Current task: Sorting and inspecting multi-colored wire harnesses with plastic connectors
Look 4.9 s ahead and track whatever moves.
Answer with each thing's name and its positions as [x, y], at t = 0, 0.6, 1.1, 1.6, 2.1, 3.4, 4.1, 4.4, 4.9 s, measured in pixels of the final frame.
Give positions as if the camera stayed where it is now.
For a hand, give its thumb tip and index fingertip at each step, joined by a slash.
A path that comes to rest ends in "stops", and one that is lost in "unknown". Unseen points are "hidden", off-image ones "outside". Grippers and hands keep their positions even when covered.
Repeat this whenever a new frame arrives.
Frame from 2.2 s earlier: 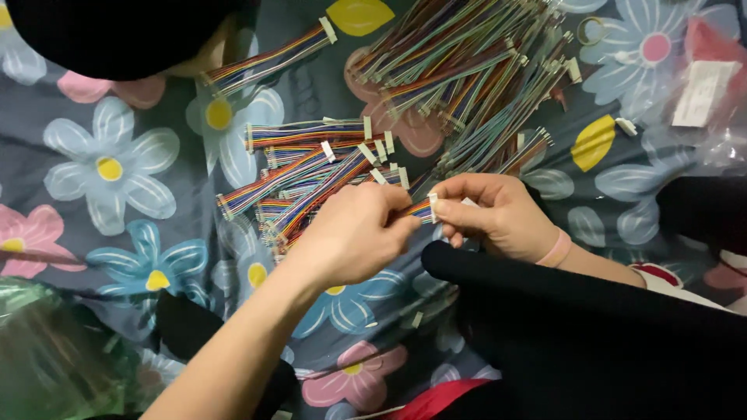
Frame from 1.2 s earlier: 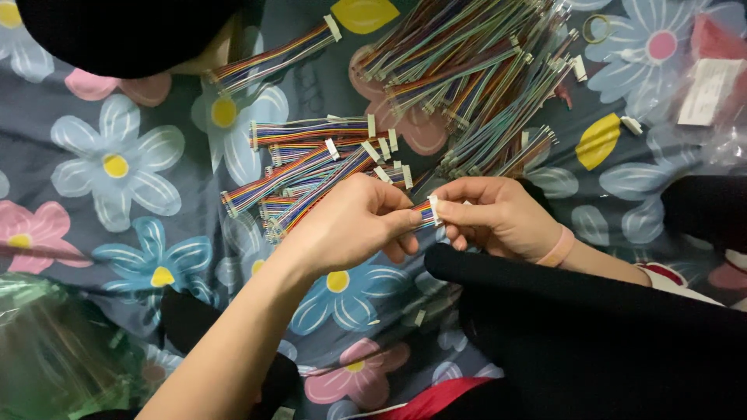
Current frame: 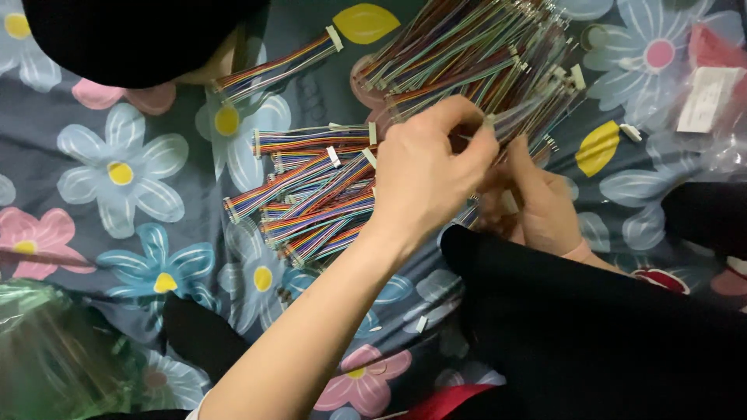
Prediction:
rainbow wire harness with white connector: [523, 107] [507, 123] [422, 146] [401, 177] [399, 190] [408, 260] [410, 260] [408, 261] [433, 212]
left hand: [493, 133]/[487, 126] [461, 192]/[460, 178] [449, 194]/[450, 187] [399, 138]/[410, 132] [393, 130]/[411, 125] [459, 213]/[463, 227] [461, 216]/[468, 227] [459, 217]/[467, 229] [454, 202]/[458, 202]
right hand: [511, 142]/[482, 182] [477, 180]/[467, 200] [437, 233]/[441, 241] [429, 247]/[436, 258] [429, 274]/[410, 272] [456, 194]/[446, 204] [459, 194]/[456, 198] [452, 197]/[442, 204] [464, 182]/[451, 184]

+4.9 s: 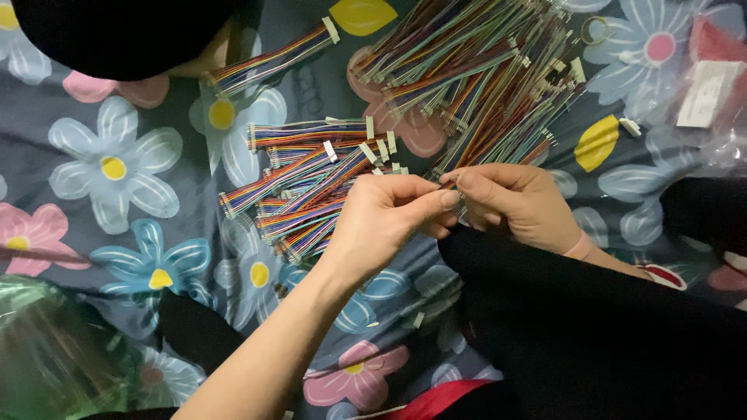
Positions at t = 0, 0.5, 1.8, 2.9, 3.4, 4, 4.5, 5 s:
rainbow wire harness with white connector: [432, 208] [420, 202] [378, 258] [367, 255] stops
left hand: [453, 198]/[458, 198] [440, 193]/[451, 193] [439, 242]/[448, 241] [421, 245]/[420, 250] [418, 245]/[415, 251] [424, 244]/[419, 251] [421, 245]/[417, 254] [420, 248]/[415, 256]
right hand: [463, 177]/[450, 180] [473, 186]/[445, 149] [447, 226]/[434, 215] [446, 228]/[434, 218] [444, 229]/[434, 219] stops

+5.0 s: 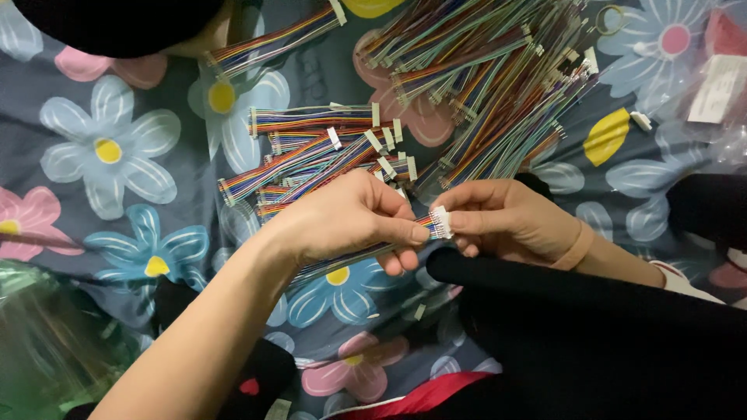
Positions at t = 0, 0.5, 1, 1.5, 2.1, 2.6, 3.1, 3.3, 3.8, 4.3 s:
rainbow wire harness with white connector: [366, 251] [365, 255] [365, 264] [425, 225] [422, 212] [422, 202] [337, 214] [323, 196] [292, 163] [292, 163]
left hand: [428, 241]/[423, 249] [430, 242]/[422, 251] [431, 238]/[423, 254] [427, 229]/[425, 255] [424, 213]/[410, 231] [426, 208]/[426, 203] [423, 209]/[427, 206] [373, 193]/[365, 186] [461, 144]/[455, 141] [480, 152]/[472, 148]
right hand: [446, 224]/[434, 211] [445, 227]/[433, 211] [436, 231]/[434, 218] [434, 223]/[432, 209] [441, 214]/[437, 199] [444, 203]/[442, 192] [449, 203]/[442, 197] [442, 206]/[436, 213] [462, 195]/[460, 191] [487, 160]/[471, 174]

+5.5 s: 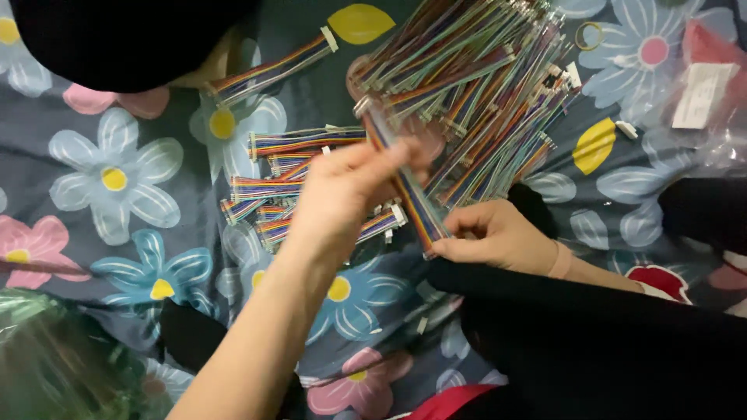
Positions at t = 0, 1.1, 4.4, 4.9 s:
rainbow wire harness with white connector: [403, 181] [413, 273] [417, 248] [417, 246]
left hand: [413, 145]/[422, 147] [461, 235]/[452, 249] unknown
right hand: [431, 254]/[436, 253] [451, 211]/[445, 204] [460, 187]/[461, 185] [460, 186]/[461, 184]

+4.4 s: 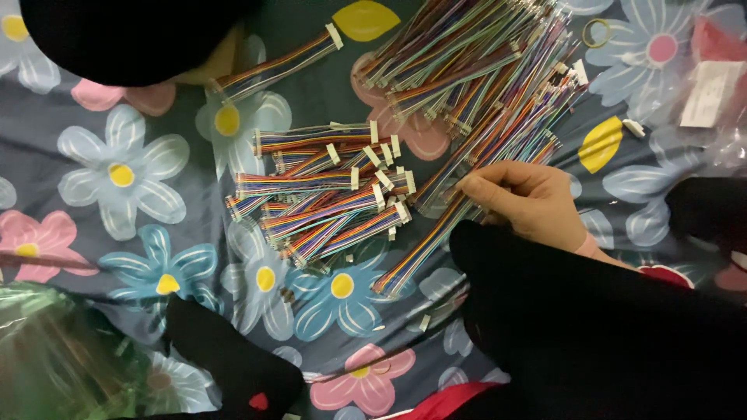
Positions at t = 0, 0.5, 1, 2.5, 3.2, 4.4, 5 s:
rainbow wire harness with white connector: [423, 245] [422, 243] [419, 244] [415, 281] [419, 204] [388, 247] [375, 262]
right hand: [467, 185]/[468, 182] [467, 183]/[468, 181] [470, 183]/[468, 182] [455, 185]/[462, 221] [469, 208]/[441, 164] [443, 234]/[427, 217] [443, 231]/[422, 205]

